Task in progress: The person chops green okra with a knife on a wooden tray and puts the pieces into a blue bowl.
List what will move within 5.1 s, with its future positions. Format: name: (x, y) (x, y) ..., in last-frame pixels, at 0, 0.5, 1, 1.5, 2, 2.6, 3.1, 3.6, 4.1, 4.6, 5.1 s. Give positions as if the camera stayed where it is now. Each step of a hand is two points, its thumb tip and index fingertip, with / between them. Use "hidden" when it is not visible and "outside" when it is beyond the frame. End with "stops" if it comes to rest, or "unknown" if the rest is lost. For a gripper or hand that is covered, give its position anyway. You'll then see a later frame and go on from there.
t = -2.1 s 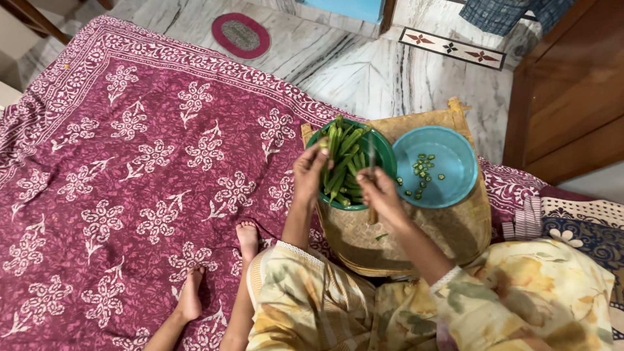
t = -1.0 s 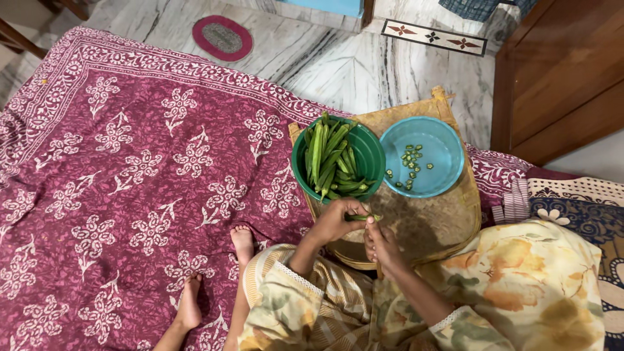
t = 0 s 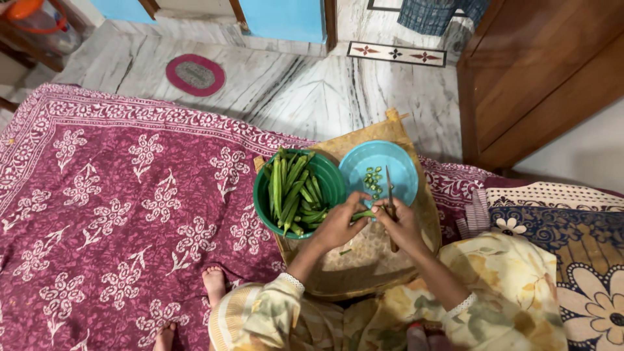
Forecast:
wooden-handled knife: (391, 205) (381, 193) (431, 178) (421, 190) (423, 199) (447, 218) (479, 224) (406, 211) (410, 217) (408, 215) (401, 216)
green okra pod: (362, 214) (353, 205) (359, 191) (346, 183) (370, 157) (378, 174) (382, 193) (381, 212) stops
left hand: (366, 221)/(366, 199) (337, 215)/(333, 196) (357, 196)/(356, 187) (347, 189)/(344, 178) (372, 162)/(371, 153) (374, 181)/(379, 169) (380, 201)/(381, 190) (384, 216)/(386, 205) (390, 219)/(393, 209) stops
right hand: (374, 211)/(376, 206) (366, 199)/(368, 196) (410, 193)/(421, 179) (410, 196)/(421, 196) (413, 201)/(417, 199) (434, 222)/(443, 231) (449, 220)/(468, 228) (401, 212)/(400, 216) (404, 213)/(397, 219) (403, 211)/(396, 221) (402, 211)/(397, 225)

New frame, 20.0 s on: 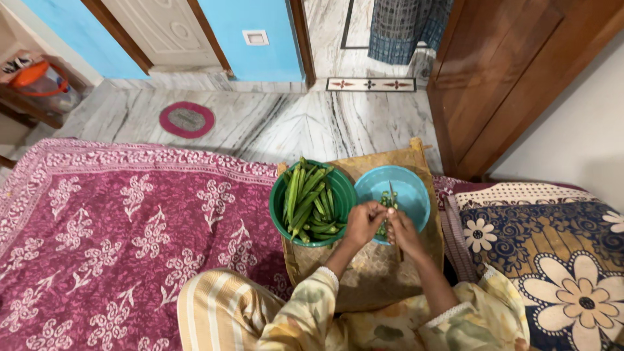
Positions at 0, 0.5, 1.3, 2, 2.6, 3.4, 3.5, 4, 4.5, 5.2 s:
wooden-handled knife: (395, 214) (396, 211) (397, 218) (391, 222) (377, 229) (334, 214) (327, 214) (349, 295) (350, 290) (349, 285)
green okra pod: hidden hidden hidden hidden hidden (294, 180) (293, 182) (324, 267) stops
left hand: (387, 214)/(386, 213) (388, 212)/(390, 210) (373, 222)/(373, 216) (336, 234)/(337, 227) (308, 225)/(306, 212) (296, 196)/(288, 185) (294, 198)/(289, 185) (316, 272)/(321, 262) stops
right hand: (392, 211)/(387, 220) (394, 210)/(389, 222) (399, 210)/(393, 222) (395, 197)/(390, 210) (378, 211)/(381, 220) (327, 212)/(332, 214) (320, 213)/(325, 219) (341, 270)/(340, 281) (343, 269)/(343, 282) (345, 265)/(345, 286)

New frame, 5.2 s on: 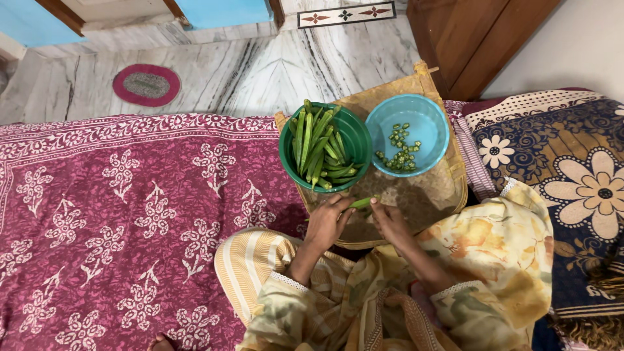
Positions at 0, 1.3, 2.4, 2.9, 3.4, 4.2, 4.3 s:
wooden-handled knife: (381, 218) (385, 206) (409, 125) (415, 128) stops
green okra pod: (358, 204) (353, 164) (389, 131) (398, 132) stops
left hand: (352, 210)/(354, 200) (354, 171)/(353, 164) (387, 135)/(389, 124) (394, 137)/(397, 127) stops
right hand: (375, 200)/(376, 220) (384, 191)/(382, 196) (398, 129)/(406, 132) (405, 130)/(412, 137) (408, 129)/(405, 135) (406, 129)/(410, 146) (406, 130)/(410, 144)

